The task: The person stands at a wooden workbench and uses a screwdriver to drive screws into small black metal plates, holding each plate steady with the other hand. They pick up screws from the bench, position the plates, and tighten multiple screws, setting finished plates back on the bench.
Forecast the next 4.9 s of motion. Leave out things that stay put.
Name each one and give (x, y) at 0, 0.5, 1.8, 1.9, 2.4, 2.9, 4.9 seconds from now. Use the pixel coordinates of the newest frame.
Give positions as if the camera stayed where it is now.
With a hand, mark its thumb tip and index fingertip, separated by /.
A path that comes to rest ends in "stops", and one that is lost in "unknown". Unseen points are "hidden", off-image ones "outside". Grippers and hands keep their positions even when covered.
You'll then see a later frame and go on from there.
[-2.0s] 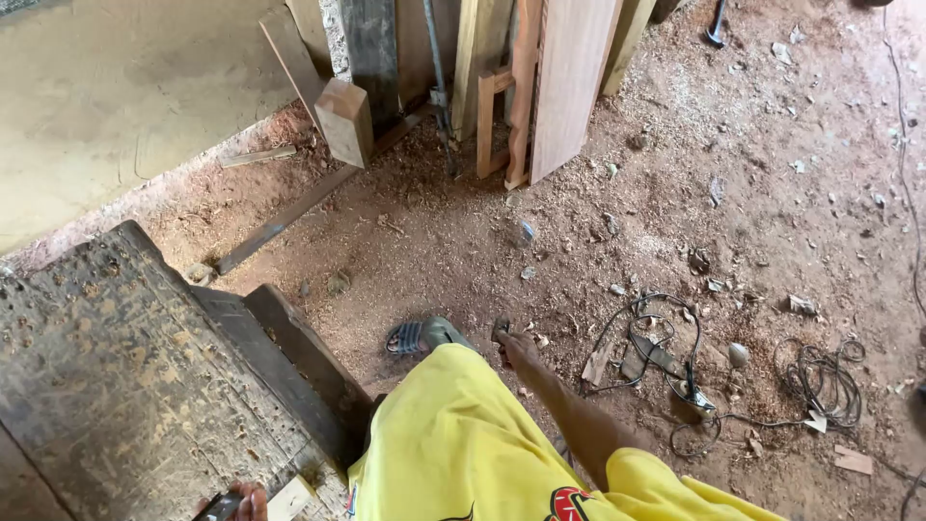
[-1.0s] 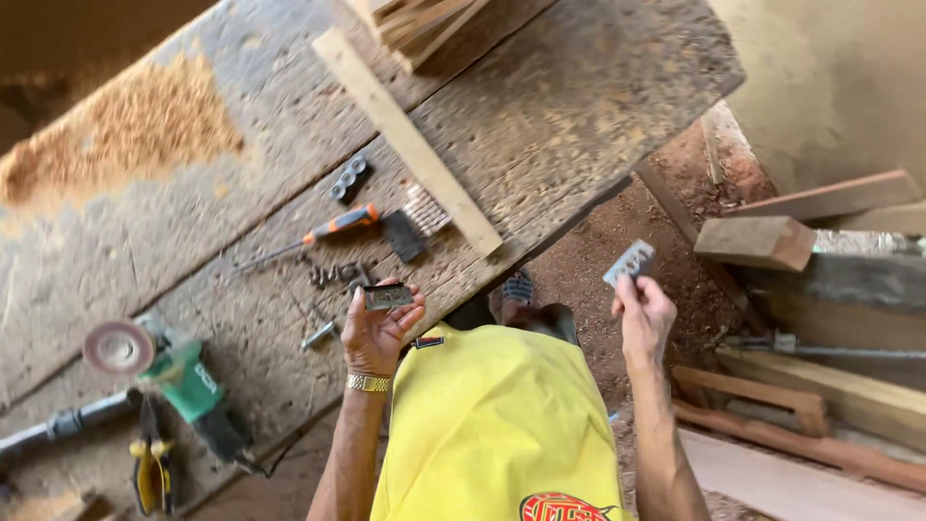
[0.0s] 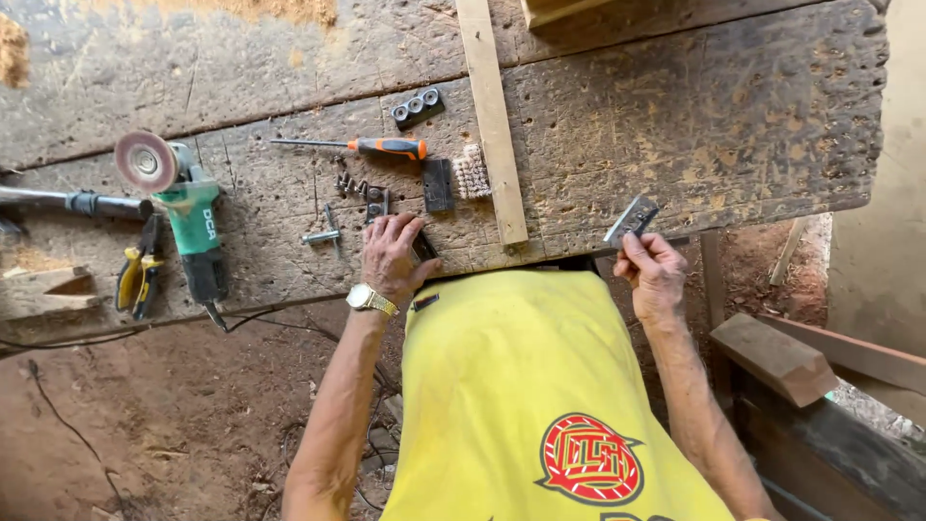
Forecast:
slotted metal plate with shiny blade: (631, 220) (616, 203) (627, 205) (641, 210) (600, 192) (582, 204) hidden
black rectangular block: (437, 184) (451, 194) (558, 175) (572, 173) (569, 181) (586, 182) hidden
left hand: (443, 266)/(424, 223) (450, 221)/(441, 169) (568, 197)/(558, 158) (577, 180)/(567, 156) (549, 187)/(537, 168) (557, 184)/(556, 176) (570, 210)/(568, 192)
right hand: (629, 236)/(629, 244) (617, 218)/(616, 226) (616, 216)/(619, 227) (628, 222)/(631, 232) (598, 205)/(596, 210) (573, 216)/(575, 222) (571, 211)/(566, 209)

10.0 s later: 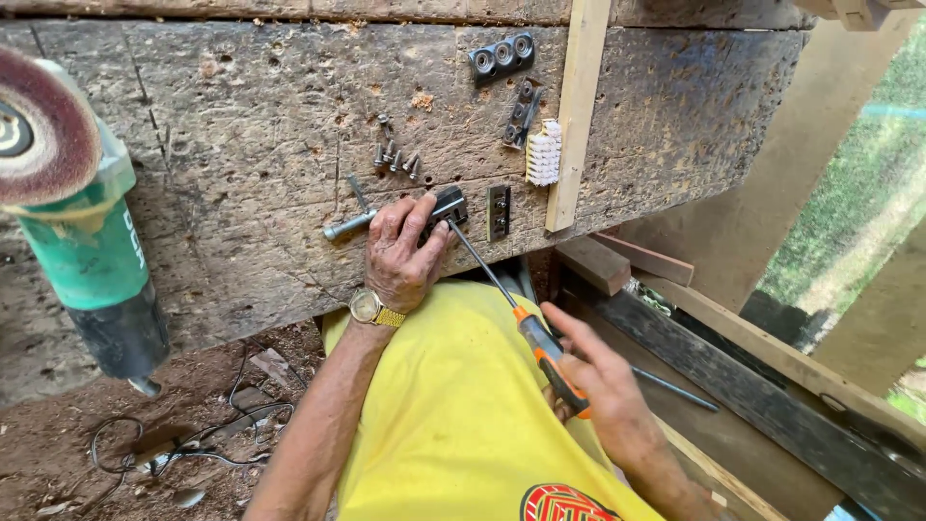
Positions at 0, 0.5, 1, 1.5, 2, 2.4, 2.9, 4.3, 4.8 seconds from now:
orange and black screwdriver: (518, 311) (515, 295) (526, 328) (566, 418) (519, 272) (508, 292) (549, 344) (497, 330) (480, 314)
left hand: (453, 231)/(443, 224) (446, 223)/(443, 218) (435, 224)/(442, 218) (442, 223)/(449, 224) (438, 220)/(435, 223) (446, 231)/(425, 239) (447, 239)/(422, 253) stops
right hand: (563, 362)/(543, 317) (569, 323)/(531, 312) (562, 382)/(549, 355) (599, 433)/(584, 438) (569, 323)/(534, 296) (531, 321)/(524, 282) (564, 375)/(564, 320) (528, 339)/(515, 317) (517, 320)/(510, 297)

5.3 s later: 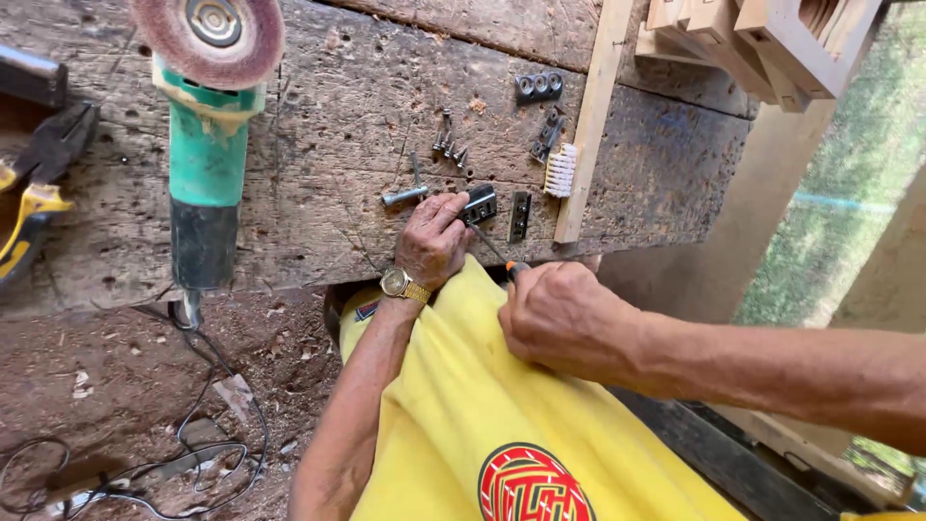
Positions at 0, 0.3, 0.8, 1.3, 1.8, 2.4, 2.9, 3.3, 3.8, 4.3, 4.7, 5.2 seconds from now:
orange and black screwdriver: (509, 263) (525, 257) (646, 200) (483, 172) (470, 165) (468, 174) (469, 169) (476, 170) stops
slotted metal plate with shiny blade: (480, 208) (479, 209) (478, 203) (461, 199) (462, 201) (463, 203) (476, 199) (470, 201) (476, 202) (472, 203) stops
black rectangular block: (477, 195) (477, 194) (477, 190) (461, 185) (462, 186) (460, 189) (470, 188) (468, 188) (472, 190) (470, 188) (461, 188) (462, 189)
left hand: (471, 218)/(458, 225) (474, 222)/(458, 230) (467, 220)/(457, 218) (427, 217)/(451, 185) (437, 215)/(456, 190) (438, 212)/(458, 188) (464, 226)/(473, 212) (466, 217)/(470, 217) (481, 215)/(483, 181) (473, 217)/(467, 197) (450, 214)/(453, 192) (454, 213)/(452, 191)
right hand: (539, 306)/(527, 284) (559, 278)/(549, 259) (592, 243)/(609, 231) (489, 197)/(495, 181) (478, 193)/(483, 179) (473, 191)/(479, 181) (476, 194)/(487, 181) (478, 193)/(493, 185) (479, 191)/(496, 188) (480, 194)/(495, 189) (477, 192)/(488, 183) (476, 193)/(486, 186)

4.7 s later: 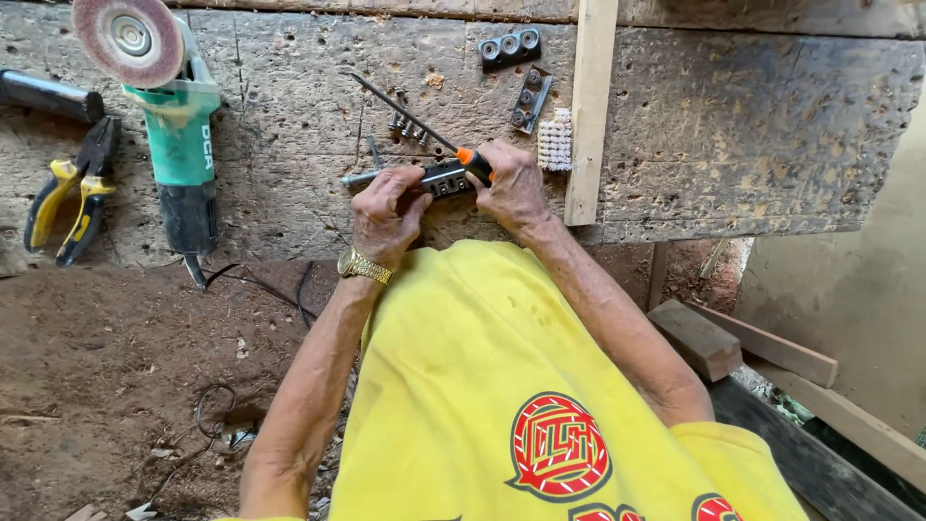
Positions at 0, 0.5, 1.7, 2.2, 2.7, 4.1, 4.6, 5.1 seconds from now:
orange and black screwdriver: (460, 152) (464, 155) (461, 148) (508, 172) (492, 267) (448, 189) (463, 191) (477, 193)
left hand: (429, 196)/(424, 172) (437, 195)/(427, 172) (460, 195)/(453, 188) (456, 189)/(443, 187) (450, 185)/(442, 187) (444, 197)/(441, 188) stops
right hand: (469, 175)/(477, 164) (468, 175)/(475, 166) (468, 174)/(474, 159) (514, 229)/(528, 194) (508, 309)/(501, 279) (516, 187)/(488, 178) (515, 182)/(484, 174) (507, 205)/(487, 188)

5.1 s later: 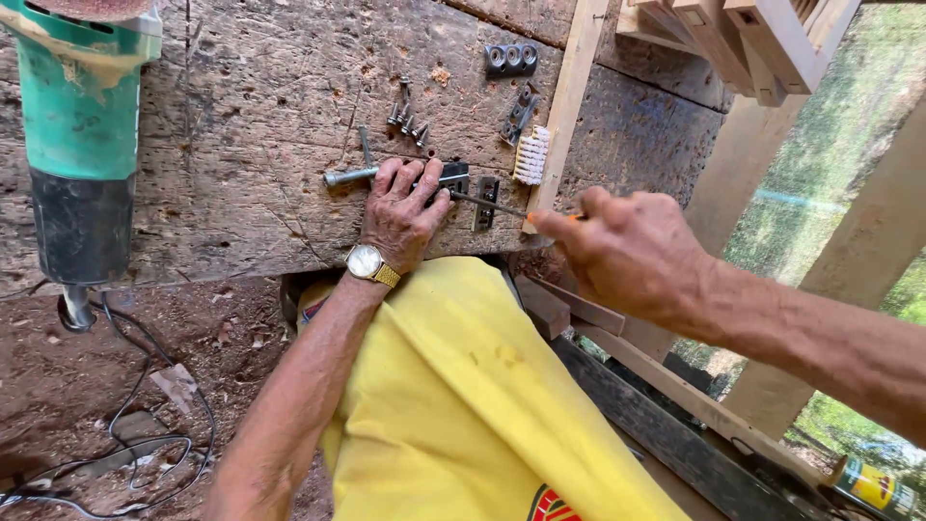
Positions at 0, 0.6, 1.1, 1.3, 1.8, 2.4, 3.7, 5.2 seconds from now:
orange and black screwdriver: (527, 217) (529, 236) (546, 276) (560, 285) (568, 281) (550, 272) (527, 289) (502, 239)
slotted metal plate with shiny blade: (454, 185) (456, 191) (465, 204) (465, 198) (464, 192) (464, 197) (459, 208) (448, 193)
black rectangular block: (454, 171) (453, 177) (461, 192) (462, 187) (460, 184) (460, 186) (457, 194) (445, 179)
left hand: (445, 197)/(441, 190) (445, 200)/(445, 195) (446, 224)/(455, 206) (449, 215)/(456, 205) (451, 208)/(452, 196) (449, 213)/(455, 200) (454, 220)/(442, 213) (445, 210)/(430, 202)
right hand: (563, 235)/(537, 213) (556, 268)/(539, 241) (586, 314)/(559, 277) (614, 318)/(571, 293) (604, 309)/(589, 284) (584, 305)/(575, 285) (545, 323)/(531, 300) (550, 265)/(513, 237)

